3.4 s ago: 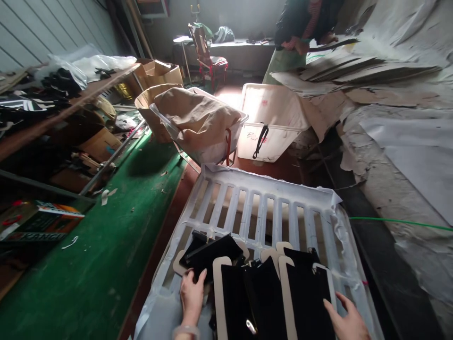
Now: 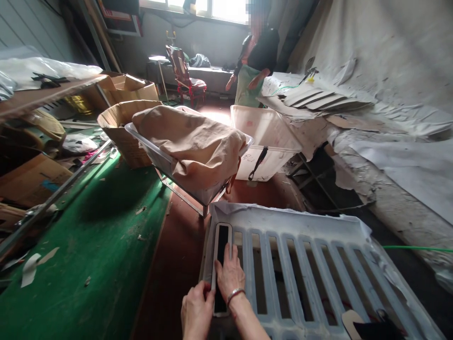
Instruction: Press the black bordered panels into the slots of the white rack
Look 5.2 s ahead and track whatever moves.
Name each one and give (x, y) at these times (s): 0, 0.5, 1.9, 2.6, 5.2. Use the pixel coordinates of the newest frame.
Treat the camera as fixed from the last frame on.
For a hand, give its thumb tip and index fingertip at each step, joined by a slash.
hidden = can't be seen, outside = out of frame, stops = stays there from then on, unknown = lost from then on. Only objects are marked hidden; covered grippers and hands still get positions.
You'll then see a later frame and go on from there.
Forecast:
left hand: (209, 291)/(211, 291) (207, 294)/(207, 285) (203, 294)/(207, 295) (219, 292)/(228, 281) outside/(244, 292)
right hand: (222, 261)/(227, 245) (221, 260)/(226, 245) (222, 263)/(230, 251) (258, 296)/(257, 288) outside/(293, 324)

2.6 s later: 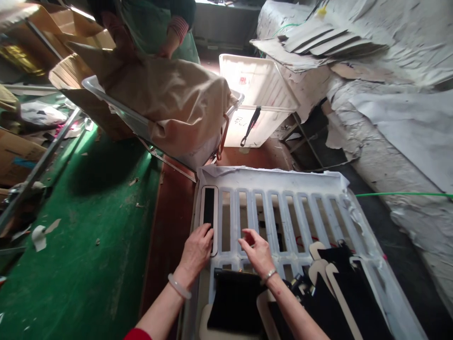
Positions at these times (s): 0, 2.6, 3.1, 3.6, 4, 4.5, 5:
black panel with beige border: (234, 304) (259, 282) (254, 247) (250, 219) (239, 223) (229, 218) (226, 219)
left hand: (206, 240)/(215, 232) (250, 270)/(227, 238) (229, 242)/(218, 221) (216, 241)/(223, 224) (215, 240)/(221, 224) (211, 237)/(219, 220) (210, 230)/(220, 215)
right hand: (240, 239)/(240, 234) (272, 286)/(268, 256) unknown

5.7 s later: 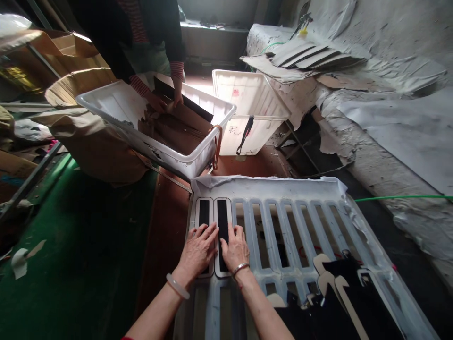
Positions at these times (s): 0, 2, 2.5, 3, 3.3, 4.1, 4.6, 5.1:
black panel with beige border: (294, 319) hidden (279, 234) (254, 243) (251, 238) (244, 237) stops
left hand: (212, 247)/(220, 229) (226, 247)/(228, 218) (225, 237)/(234, 216) (228, 234)/(234, 216) (234, 233)/(237, 217) (233, 231)/(240, 216) stops

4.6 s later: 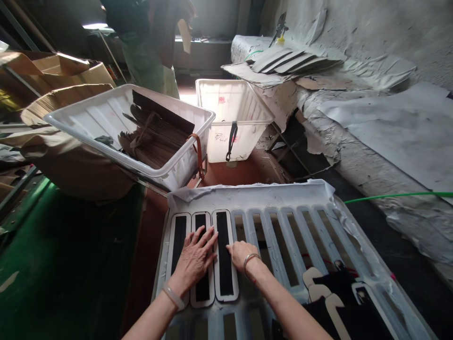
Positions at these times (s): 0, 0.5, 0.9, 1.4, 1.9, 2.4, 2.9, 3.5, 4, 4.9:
black panel with beige border: (354, 319) (354, 319) (354, 319) (354, 319) (354, 319) (354, 319) (354, 319) (354, 319) outside outside
left hand: (211, 253)/(219, 234) (212, 253)/(220, 234) (212, 254)/(219, 234) (215, 255)/(220, 233) (213, 240)/(207, 216) (211, 237)/(208, 214) (214, 238)/(214, 217) (229, 259)/(229, 231) (230, 265)/(230, 239) (233, 269)/(233, 241)

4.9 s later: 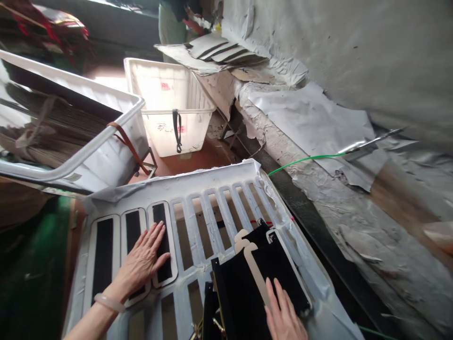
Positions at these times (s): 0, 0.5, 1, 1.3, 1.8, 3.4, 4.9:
black panel with beige border: (273, 276) (263, 254) (250, 225) (189, 230) (185, 238) hidden (183, 236)
black panel with beige border: (239, 295) (239, 295) (239, 295) (239, 295) (239, 295) (239, 295) (231, 287)
left hand: (169, 255)/(166, 229) (170, 261)/(167, 230) (168, 261)/(167, 228) (168, 262)/(166, 228) (168, 255)/(167, 227) (177, 243)/(177, 221) (178, 245)/(178, 221)

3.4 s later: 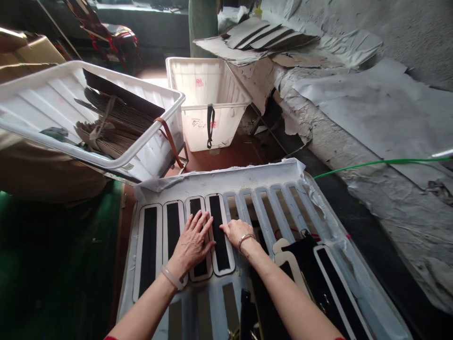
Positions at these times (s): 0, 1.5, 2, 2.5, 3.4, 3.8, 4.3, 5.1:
black panel with beige border: (282, 286) (283, 311) (271, 317) (255, 325) (248, 322) (244, 321) (276, 236) (252, 220)
left hand: (214, 241)/(214, 218) (214, 243)/(215, 219) (214, 242)/(215, 219) (214, 242)/(215, 219) (214, 244)/(214, 219) (213, 244)/(213, 220) (224, 228)/(220, 208) (225, 226)/(224, 203)

